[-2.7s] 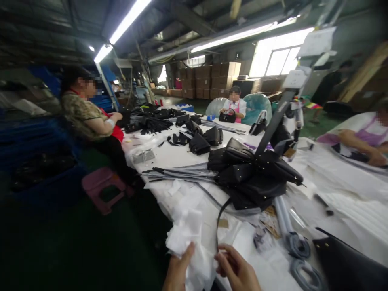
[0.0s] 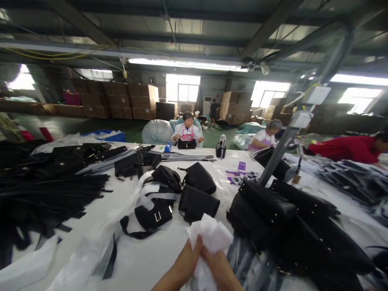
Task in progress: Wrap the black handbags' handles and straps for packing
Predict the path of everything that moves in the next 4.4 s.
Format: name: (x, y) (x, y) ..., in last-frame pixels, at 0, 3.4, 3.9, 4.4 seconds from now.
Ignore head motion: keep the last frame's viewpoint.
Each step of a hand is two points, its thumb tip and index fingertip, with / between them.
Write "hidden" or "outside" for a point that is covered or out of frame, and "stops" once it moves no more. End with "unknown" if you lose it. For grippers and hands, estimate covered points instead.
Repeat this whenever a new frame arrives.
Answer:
black handbag: (198, 204) hidden (280, 265) hidden
right hand: (201, 240)/(198, 233) (225, 200)/(224, 196) outside/(284, 278) unknown

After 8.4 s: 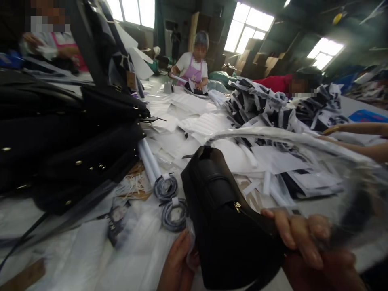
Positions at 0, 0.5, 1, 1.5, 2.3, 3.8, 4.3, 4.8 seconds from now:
black handbag with plastic-wrapped handle: (230, 222) outside outside outside stops
clear plastic strap sleeve: (192, 247) outside outside outside outside outside outside outside
left hand: (192, 232)/(199, 228) outside outside outside outside outside outside outside
right hand: (323, 241)/(312, 234) outside outside outside outside outside outside outside

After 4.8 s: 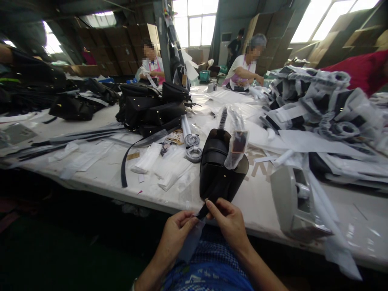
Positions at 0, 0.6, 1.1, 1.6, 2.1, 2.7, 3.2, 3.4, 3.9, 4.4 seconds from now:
clear plastic strap sleeve: (192, 240) (190, 243) (192, 241) (197, 239) (195, 238) (195, 240) (209, 211) (214, 200) (212, 199) (217, 186)
left hand: (199, 218)/(200, 216) (194, 214)/(195, 210) (198, 216)/(197, 207) (203, 220)/(199, 204) (200, 221)/(191, 201) (199, 213)/(195, 201) (211, 190)/(207, 183) (218, 179)/(213, 174) (212, 189)/(212, 188) (214, 197)/(222, 188)
right hand: (207, 202)/(211, 214) (208, 202)/(217, 216) (212, 200)/(214, 212) (211, 200)/(213, 213) (213, 202)/(213, 214) (210, 202)/(210, 213) (226, 194)/(220, 204) (223, 192)/(219, 192) (219, 186)/(216, 192) (223, 181)/(217, 194)

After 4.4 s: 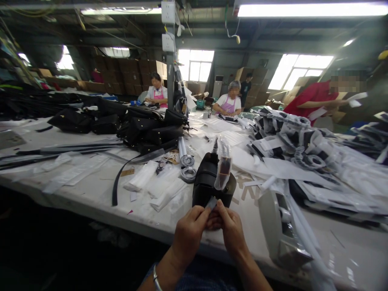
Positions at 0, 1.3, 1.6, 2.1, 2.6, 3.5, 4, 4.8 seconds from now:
black handbag with plastic-wrapped handle: (213, 184) (218, 192) (218, 190) (216, 191) (216, 191) (215, 184) stops
clear plastic strap sleeve: (210, 206) (209, 208) (210, 208) (210, 208) (209, 208) (209, 211) (208, 213) (211, 216)
left hand: (207, 217)/(214, 208) (215, 212)/(207, 207) (216, 214)/(206, 207) (216, 214)/(206, 208) (216, 215)/(205, 208) (213, 213)/(210, 206) (210, 210)/(211, 217) (214, 213)/(211, 224)
right hand: (216, 201)/(210, 214) (296, 229)/(294, 223) (299, 233)/(292, 234) (314, 255)/(308, 248) (322, 268)/(312, 266) (213, 205)/(213, 213) (216, 212)/(215, 216) (213, 212)/(212, 218)

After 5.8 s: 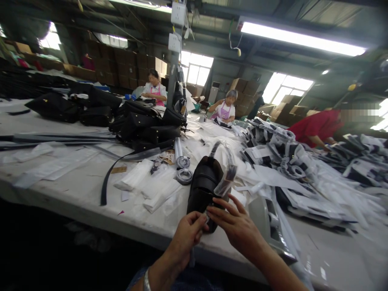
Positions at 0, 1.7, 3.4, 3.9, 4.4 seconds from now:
black handbag with plastic-wrapped handle: (206, 190) (208, 194) (208, 194) (216, 194) (222, 195)
clear plastic strap sleeve: (201, 225) (199, 225) (208, 227) (229, 222) (245, 146)
white foam strip: (239, 196) (256, 195) hidden hidden hidden
left hand: (208, 214)/(206, 224) (207, 216)/(202, 209) (154, 176)/(157, 170) (168, 161)/(170, 157) (197, 218)/(197, 213)
right hand: (220, 221)/(209, 222) (251, 194)/(242, 189) unknown

